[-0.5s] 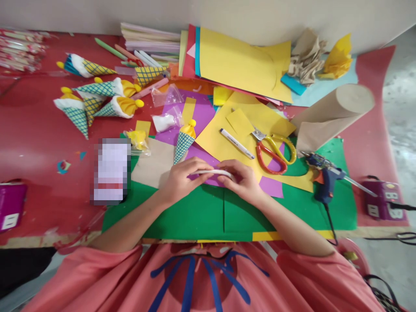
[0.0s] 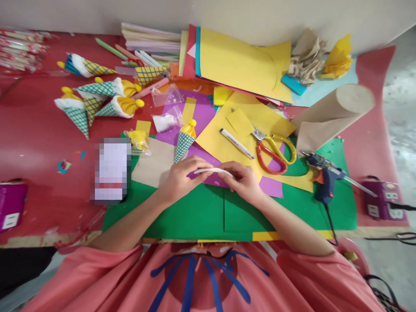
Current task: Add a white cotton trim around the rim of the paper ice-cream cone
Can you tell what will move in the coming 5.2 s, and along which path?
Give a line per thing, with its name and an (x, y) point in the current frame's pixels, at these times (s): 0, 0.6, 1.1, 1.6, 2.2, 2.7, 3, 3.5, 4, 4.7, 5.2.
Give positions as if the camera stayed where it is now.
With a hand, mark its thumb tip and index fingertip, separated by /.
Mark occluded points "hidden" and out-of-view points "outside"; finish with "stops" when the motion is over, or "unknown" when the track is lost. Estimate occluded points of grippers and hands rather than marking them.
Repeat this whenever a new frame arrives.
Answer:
white trim strip: (214, 170) (217, 170) (219, 169) (220, 168) (219, 169) (219, 177) (228, 174) (230, 167) (209, 153) (206, 156) (208, 153)
paper ice-cream cone with green checks and yellow swirl: (185, 140) (185, 140) (185, 140) (185, 140) (185, 140) (185, 140) (185, 141) (194, 146) (198, 155) (193, 156) (191, 153)
left hand: (210, 173)/(212, 168) (209, 174)/(213, 165) (209, 174)/(211, 165) (207, 171)/(210, 163) (204, 169)/(208, 163) (204, 168)/(205, 160) (198, 151)/(185, 126) (196, 150)/(194, 135) (206, 159)/(200, 149) (191, 150)/(200, 147) (187, 141)/(194, 141)
right hand: (218, 173)/(216, 170) (216, 174)/(215, 175) (219, 173)/(217, 174) (221, 171)/(217, 172) (220, 173)/(213, 171) (222, 177)/(213, 179) (230, 175)/(221, 175) (225, 166)/(222, 170) (209, 152)/(213, 158) (205, 154)/(209, 161) (208, 156)/(209, 158)

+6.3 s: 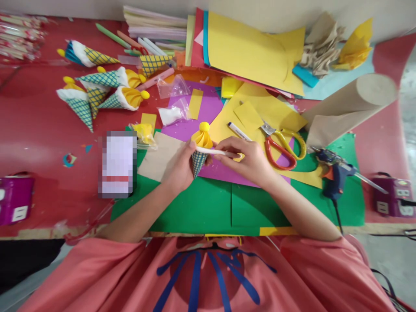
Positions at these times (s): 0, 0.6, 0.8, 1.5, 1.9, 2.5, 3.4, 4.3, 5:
left hand: (196, 136)/(209, 142) (190, 128)/(211, 140) (191, 129)/(212, 139) (186, 128)/(211, 140) (183, 127)/(212, 137) (186, 129)/(209, 143) (191, 129)/(209, 139) (191, 132)/(209, 139) (186, 128)/(209, 140)

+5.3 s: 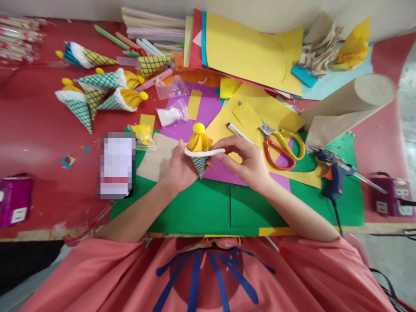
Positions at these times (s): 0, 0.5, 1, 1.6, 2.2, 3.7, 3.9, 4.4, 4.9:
white trim strip: (203, 154) (201, 159) (198, 165) (196, 178) (201, 154) (211, 150) (211, 150) (215, 149) (214, 145)
paper ice-cream cone with green checks and yellow swirl: (200, 151) (199, 153) (198, 155) (196, 163) (212, 161) (211, 151) (211, 151) (212, 150) (214, 148)
left hand: (177, 126)/(206, 143) (175, 129)/(211, 139) (173, 129)/(210, 141) (185, 145)/(209, 149) (214, 176)/(203, 144) (210, 153)/(210, 151) (209, 152)/(209, 151) (209, 152)/(210, 151) (208, 155)/(211, 139)
right hand: (214, 155)/(213, 150) (211, 158)/(218, 152) (210, 168)/(221, 151) (211, 173)/(221, 156) (220, 145)/(218, 144) (212, 149)/(211, 151) (212, 149)/(211, 150) (208, 161)/(209, 145) (215, 148)/(215, 137)

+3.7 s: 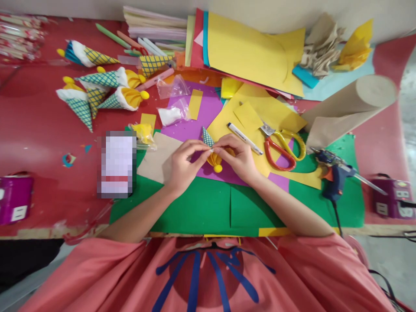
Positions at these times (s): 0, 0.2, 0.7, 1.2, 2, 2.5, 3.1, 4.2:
white trim strip: (212, 150) (212, 150) (216, 149) (215, 145) (212, 149) (211, 147) (209, 144) (217, 159)
paper ice-cream cone with green checks and yellow swirl: (212, 151) (212, 151) (213, 149) (215, 148) (216, 150) (216, 149) (211, 146) (218, 158)
left hand: (210, 153)/(210, 151) (210, 152)/(210, 151) (210, 152)/(210, 151) (208, 155)/(213, 139) (210, 159)/(216, 143) (207, 159)/(204, 144) (204, 153)/(199, 140) (217, 170)/(211, 146)
right hand: (213, 149)/(212, 151) (213, 149)/(212, 150) (209, 161)/(210, 145) (216, 148)/(216, 137) (211, 159)/(212, 139) (211, 157)/(213, 137) (210, 163)/(207, 138) (215, 163)/(214, 149)

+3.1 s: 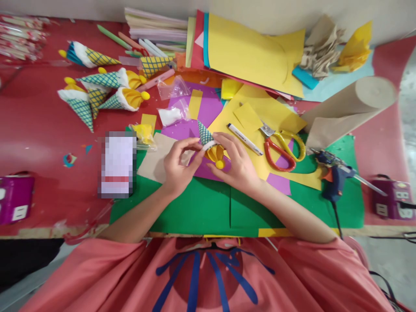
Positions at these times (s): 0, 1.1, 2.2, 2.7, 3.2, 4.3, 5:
white trim strip: (209, 145) (217, 160) (214, 169) (220, 170) (221, 169) (221, 169) (221, 173)
paper ice-cream cone with green checks and yellow swirl: (211, 146) (218, 158) (209, 162) (212, 166) stops
left hand: (204, 154)/(199, 141) (217, 170)/(211, 147) (215, 181)/(202, 124) (219, 181)/(215, 139) (222, 180)/(217, 142) (217, 181)/(215, 140) (222, 185)/(220, 143)
right hand: (210, 163)/(207, 139) (215, 163)/(214, 149) (211, 179)/(213, 160) (221, 168)/(212, 177) (219, 168)/(215, 178) (225, 165)/(214, 180) (222, 169)/(213, 179)

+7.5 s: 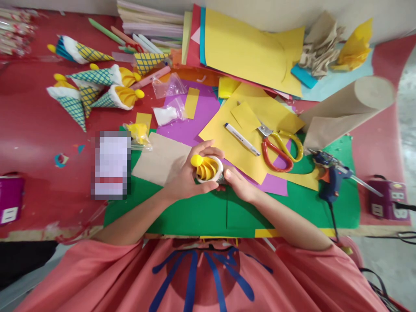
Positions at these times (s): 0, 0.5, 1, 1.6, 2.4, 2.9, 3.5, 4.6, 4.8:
left hand: (218, 188)/(214, 144) (221, 190)/(217, 147) (216, 191)/(211, 140) (217, 184)/(220, 152) (216, 188)/(219, 155) (219, 185)/(221, 157) (219, 185)/(221, 151) (216, 190)/(216, 153) (215, 194)/(216, 155)
right hand: (219, 171)/(208, 179) (215, 176)/(202, 176) (218, 175)/(204, 165) (221, 171)/(208, 174) (220, 172)/(207, 178) (216, 174)/(205, 169) (213, 175)/(206, 171) (218, 174)/(204, 169) unknown

